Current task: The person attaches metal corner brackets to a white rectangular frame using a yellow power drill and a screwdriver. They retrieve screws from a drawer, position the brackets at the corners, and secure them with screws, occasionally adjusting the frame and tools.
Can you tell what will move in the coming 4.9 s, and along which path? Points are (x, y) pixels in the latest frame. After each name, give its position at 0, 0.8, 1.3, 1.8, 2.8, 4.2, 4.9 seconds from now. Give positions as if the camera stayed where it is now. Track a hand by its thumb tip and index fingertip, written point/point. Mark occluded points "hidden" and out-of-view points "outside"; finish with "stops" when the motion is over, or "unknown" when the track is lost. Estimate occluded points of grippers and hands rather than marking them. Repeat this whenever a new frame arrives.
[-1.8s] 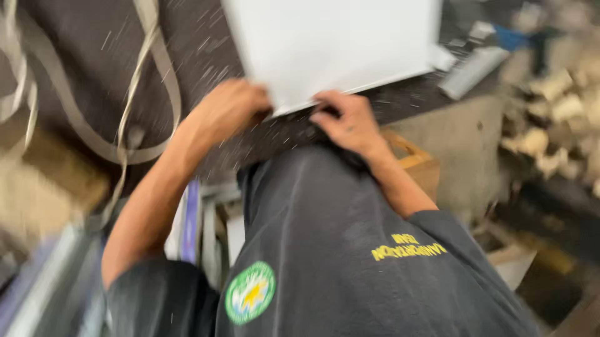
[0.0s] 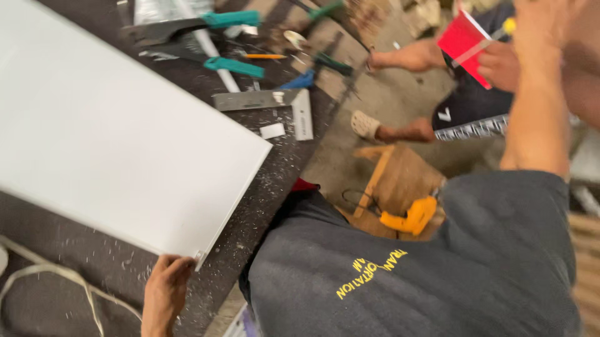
red and yellow screwdriver: hidden (206, 269) (191, 287) (174, 311) (189, 290) (183, 292) (203, 269)
metal corner bracket: (200, 256) (200, 255) (200, 256) (196, 259) (195, 266) (192, 269) (197, 264)
left hand: (191, 267)/(193, 261) (192, 263)/(194, 259) (193, 260)/(194, 257) (207, 271)/(193, 264) (204, 267)/(185, 270) (201, 271)/(189, 274) (203, 268)/(195, 272)

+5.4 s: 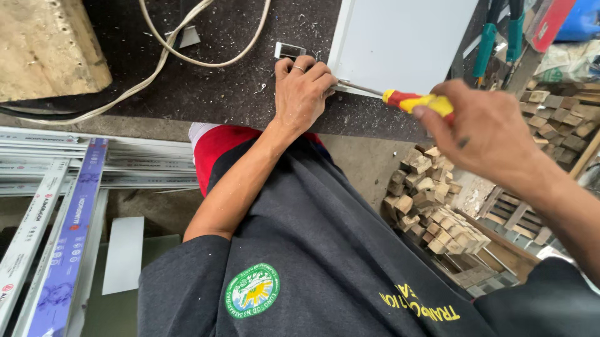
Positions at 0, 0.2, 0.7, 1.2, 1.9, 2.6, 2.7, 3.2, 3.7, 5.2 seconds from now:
red and yellow screwdriver: (394, 98) (392, 99) (387, 100) (385, 87) (385, 90) (387, 94) (387, 95) (389, 98) (389, 96) (437, 98)
left hand: (333, 89)/(332, 85) (331, 87)/(331, 83) (325, 87)/(327, 81) (328, 90)/(329, 82) (327, 88)/(332, 78) (326, 88)/(330, 83) (326, 89)/(330, 84) (326, 92)/(329, 84) (328, 91)/(330, 84) (328, 92)/(319, 90)
right hand: (428, 116)/(444, 96) (423, 117)/(423, 93) (416, 132)/(405, 103) (400, 103)/(402, 74) (408, 107)/(406, 83) (406, 101)/(411, 97) (405, 106)/(411, 89) (418, 122)/(424, 86) (411, 116)/(423, 96) (447, 119)/(450, 112)

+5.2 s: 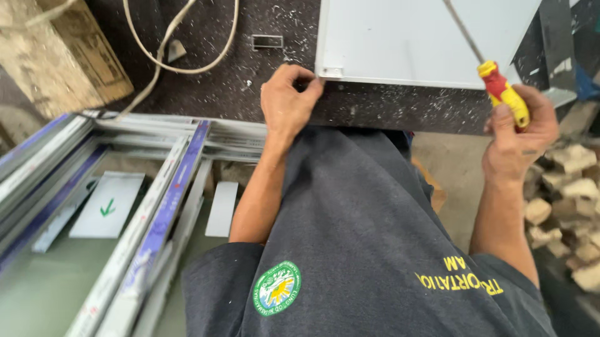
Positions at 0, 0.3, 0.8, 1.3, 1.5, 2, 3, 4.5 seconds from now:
red and yellow screwdriver: (490, 75) (514, 58) outside outside stops
short rectangular aluminium tube piece: (267, 41) (267, 41) (267, 41) (267, 41) (267, 41) (269, 48) (330, 73) (338, 73)
white rectangular framed panel: (420, 39) (420, 39) (420, 39) (420, 39) (433, 19) (428, 12) (447, 12) (437, 1)
left hand: (320, 80)/(312, 78) (315, 79)/(310, 77) (317, 90)/(307, 78) (326, 84)/(324, 73) (319, 78)/(326, 73) (271, 61)/(266, 38) (326, 83)/(303, 58) (328, 81)/(295, 62)
right hand: (501, 106)/(515, 95) (526, 90)/(537, 79) outside (563, 60)/outside (460, 85)/(483, 63) (464, 81)/(500, 55) (444, 87)/(465, 64) (341, 85)/(336, 60)

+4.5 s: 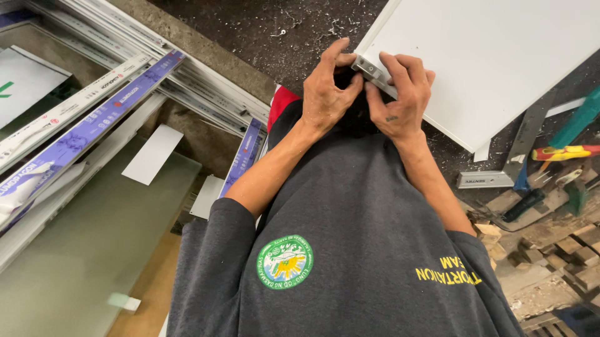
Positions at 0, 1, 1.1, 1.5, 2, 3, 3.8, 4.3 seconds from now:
short rectangular aluminium tube piece: (371, 72) (373, 70) (373, 70) (380, 97) (436, 127) (477, 131) (477, 109) (472, 108)
left hand: (359, 75)/(343, 39) (354, 79)/(341, 37) (357, 78)/(351, 40) (371, 97)/(384, 77) (434, 137)/(456, 124) (470, 136)/(498, 125) (481, 118)/(484, 99) (481, 115)/(480, 96)
right hand: (370, 84)/(382, 57) (370, 79)/(392, 42) (372, 79)/(392, 46) (378, 103)/(396, 81) (459, 164)/(480, 160) (494, 171)/(509, 169) (476, 140)/(489, 135) (500, 132)/(497, 130)

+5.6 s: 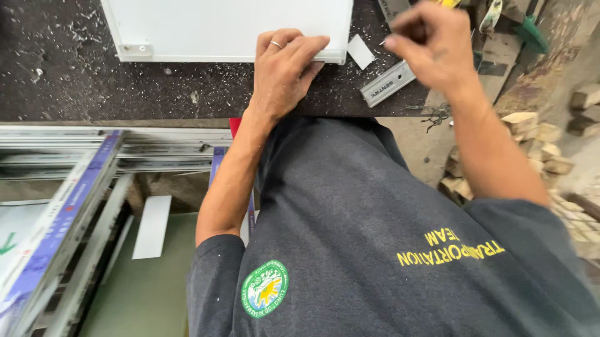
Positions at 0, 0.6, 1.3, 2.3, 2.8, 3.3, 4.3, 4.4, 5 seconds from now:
short rectangular aluminium tube piece: (324, 57) (332, 57) (337, 58) (329, 61) stops
metal corner bracket: hidden hidden hidden outside outside (326, 64) (286, 71) (271, 71) (112, 81)
left hand: (318, 59)/(322, 35) (326, 64)/(333, 39) (328, 68)/(331, 53) outside outside (313, 71)/(311, 60) (281, 78)/(277, 67) (269, 79)/(263, 69) (119, 88)/(111, 88)
right hand: (387, 42)/(393, 32) (343, 67)/(347, 45) (345, 68)/(350, 44) (360, 74)/(364, 62) (369, 73)/(375, 59) (360, 83)/(371, 60) (333, 73)/(338, 47) (332, 74)/(338, 46) (327, 72)/(337, 42)

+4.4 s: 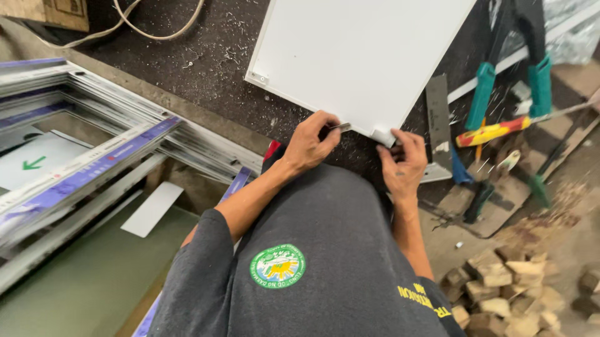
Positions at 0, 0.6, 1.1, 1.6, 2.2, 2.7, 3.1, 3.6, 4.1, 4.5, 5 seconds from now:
metal corner bracket: (342, 126) (237, 88) (230, 69) (235, 69) (232, 68) (216, 62) (349, 121) (364, 123) (376, 133) (380, 136) hidden
left hand: (337, 131)/(337, 123) (236, 93)/(230, 91) (226, 73)/(222, 69) (232, 73)/(229, 69) (229, 71)/(225, 68) (219, 72)/(215, 67) (343, 132)/(351, 120) (365, 129)/(362, 116) (374, 136)/(380, 131) (380, 140)/(384, 135) (382, 140)/(381, 137)

